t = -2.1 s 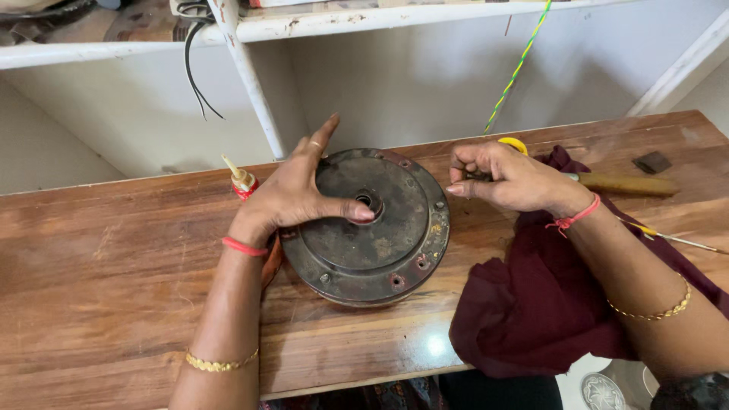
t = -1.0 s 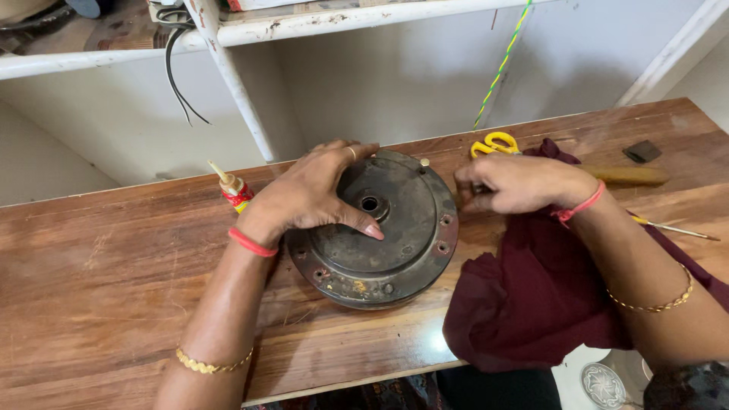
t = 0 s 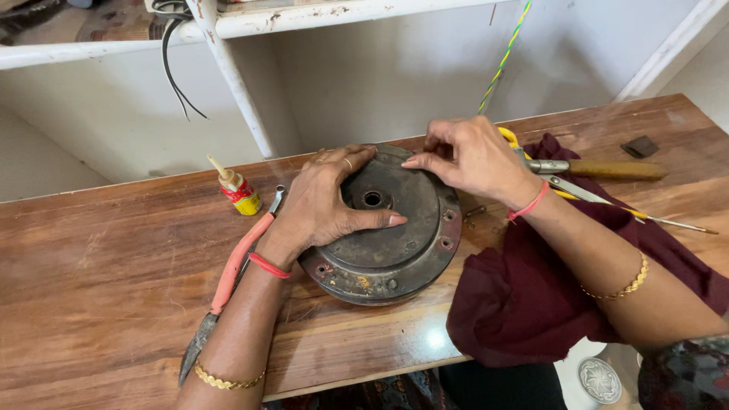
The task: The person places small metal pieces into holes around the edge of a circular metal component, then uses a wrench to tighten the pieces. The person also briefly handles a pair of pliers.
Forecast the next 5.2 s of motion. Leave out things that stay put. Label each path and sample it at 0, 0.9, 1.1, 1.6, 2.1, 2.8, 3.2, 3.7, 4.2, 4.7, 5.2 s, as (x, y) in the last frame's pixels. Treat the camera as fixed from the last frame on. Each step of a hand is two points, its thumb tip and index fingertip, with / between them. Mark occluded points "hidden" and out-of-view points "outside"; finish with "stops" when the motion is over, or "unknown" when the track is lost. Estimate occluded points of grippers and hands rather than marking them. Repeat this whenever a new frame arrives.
small metal bolt: hidden hidden (429, 175) (434, 166) hidden hidden hidden (421, 137) (407, 161) (404, 154) (400, 161)
left hand: (398, 226)/(368, 151) (381, 232)/(377, 153) (380, 231)/(377, 153) (379, 228)/(376, 153) (379, 227)/(377, 151) (380, 227)/(376, 152) (360, 164)/(369, 130) (406, 145)/(409, 144) (404, 165)/(408, 173) (397, 157)/(401, 166) (398, 157)/(403, 167)
right hand: (412, 164)/(441, 156) (425, 174)/(437, 163) (440, 168)/(430, 162) (454, 154)/(449, 149) (500, 213)/(490, 202) (486, 226)/(478, 217) (472, 238)/(479, 224) (435, 147)/(449, 139) (411, 172)/(421, 157) (420, 165)/(427, 153) (415, 174)/(424, 167)

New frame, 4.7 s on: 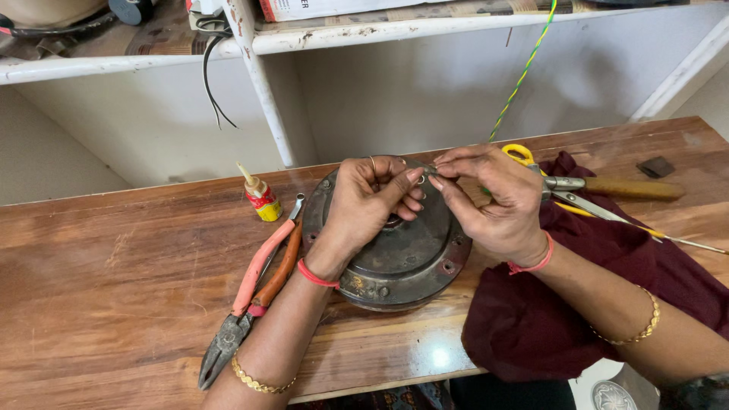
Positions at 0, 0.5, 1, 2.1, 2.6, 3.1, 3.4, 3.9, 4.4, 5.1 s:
small metal bolt: (429, 171) (426, 177) (430, 182) (419, 188) (452, 187) (448, 192) stops
left hand: (416, 171)/(419, 181) (417, 171)/(421, 182) (418, 179)/(415, 178) (422, 196)/(420, 196) (398, 185)/(388, 163) (392, 178)/(383, 165) (393, 179)/(382, 167) (391, 178)/(382, 167) stops
right hand: (439, 180)/(446, 169) (434, 189)/(443, 182) (437, 190)/(443, 183) (426, 203)/(430, 189) (464, 181)/(452, 173) (462, 187)/(451, 182) (459, 189)/(451, 184) (453, 188)/(459, 180) (452, 188)/(451, 183) (452, 196)/(443, 186)

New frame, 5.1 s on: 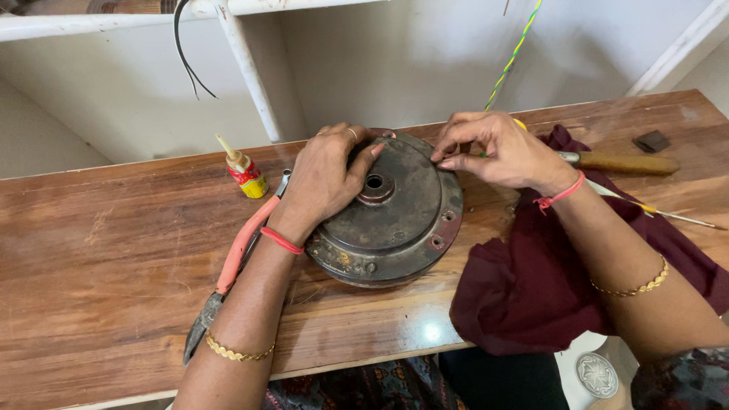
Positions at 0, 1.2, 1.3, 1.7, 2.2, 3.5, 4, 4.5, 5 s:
left hand: (378, 147)/(368, 142) (377, 149)/(369, 140) (377, 149)/(369, 140) (377, 147)/(367, 140) (376, 147)/(367, 138) (389, 156)/(368, 138) (356, 122)/(360, 135) (354, 126)/(358, 131) (370, 144)/(349, 130)
right hand: (445, 169)/(436, 158) (440, 165)/(442, 157) (440, 166)/(439, 159) (439, 162)/(442, 153) (516, 216)/(499, 195) (505, 212)/(496, 206) (504, 226)/(509, 218) (468, 179)/(475, 168) (510, 188)/(516, 180)

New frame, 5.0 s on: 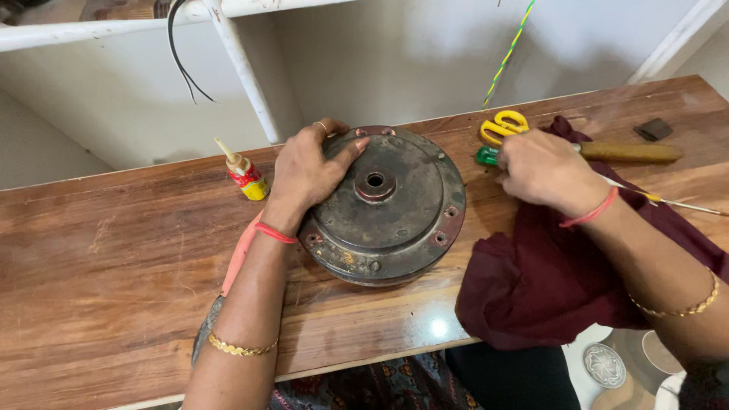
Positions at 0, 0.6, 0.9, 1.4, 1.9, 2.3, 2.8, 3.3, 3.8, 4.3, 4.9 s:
small metal bolt: hidden hidden hidden hidden (379, 168) (381, 138) (369, 164) hidden hidden hidden hidden
maroon cloth: (558, 260) (558, 260) (558, 260) (558, 260) (558, 260) (558, 260) (558, 260) (558, 260) (558, 260) (558, 260) (587, 232)
left hand: (364, 142)/(342, 128) (358, 140)/(341, 128) (359, 141)/(339, 129) (358, 140)/(340, 130) (360, 138)/(341, 128) (355, 142)/(340, 127) (346, 135)/(342, 129) (372, 150)/(342, 133) (361, 142)/(327, 139) (347, 134)/(314, 143) (211, 195)/(220, 182)
right hand: (508, 180)/(513, 172) (499, 186)/(507, 181) (463, 160)/(462, 151) (383, 166)/(367, 161) (384, 173)/(372, 164) (378, 146)/(373, 138) (368, 176)/(374, 159) (455, 67)/(410, 93) (553, 115)/(565, 107) (476, 207)/(481, 190) (503, 253)/(491, 226)

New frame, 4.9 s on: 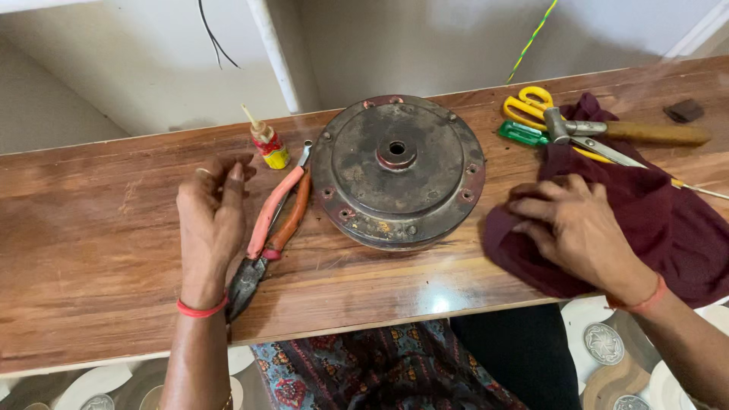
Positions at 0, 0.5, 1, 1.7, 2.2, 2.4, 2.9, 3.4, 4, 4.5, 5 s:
orange-handled pliers: (264, 245) (275, 230) (195, 251) (193, 261) stops
silver ring wrench: (285, 194) (285, 194) (285, 194) (292, 217) (360, 222) (453, 221) (456, 170) (486, 130) (527, 132) (530, 123) (522, 102)
maroon cloth: (615, 216) (620, 210) (615, 209) (641, 223) (605, 219) stops
left hand: (240, 166)/(247, 153) (295, 240)/(244, 196) (216, 245)/(188, 215) (279, 244)/(270, 245) (377, 282)/(376, 277) (433, 263)/(438, 260) (462, 184)/(469, 187) (426, 161)/(370, 117) (409, 194)/(390, 109) (455, 220)/(406, 142) (465, 219)/(437, 135)
right hand: (524, 235)/(513, 208) (533, 193)/(533, 178) (531, 193)/(532, 177) (528, 184)/(550, 173) (434, 237)/(413, 217) (446, 206)/(433, 203) (472, 145)/(466, 141) (486, 143)/(484, 138) (510, 133)/(504, 125) (514, 133)/(514, 131) (499, 132)/(497, 130)

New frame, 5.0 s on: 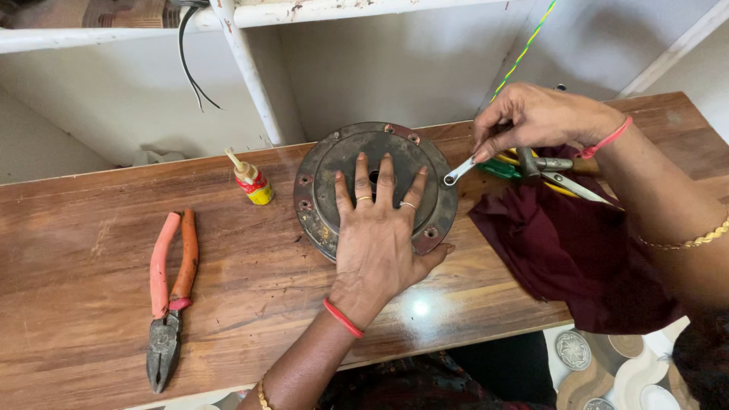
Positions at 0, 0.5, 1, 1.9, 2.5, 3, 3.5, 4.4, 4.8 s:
silver ring wrench: (501, 137) (504, 137) (512, 196) (494, 129) (508, 199) (518, 151) (487, 122) (512, 167) (510, 142)
right hand: (481, 165)/(479, 162) (486, 163)/(488, 160) (496, 191)/(510, 189) (473, 162)/(489, 157) (483, 189)/(491, 179) (483, 170)/(489, 169) (466, 157)/(468, 154) (491, 166)/(496, 159) (471, 168)/(483, 163)

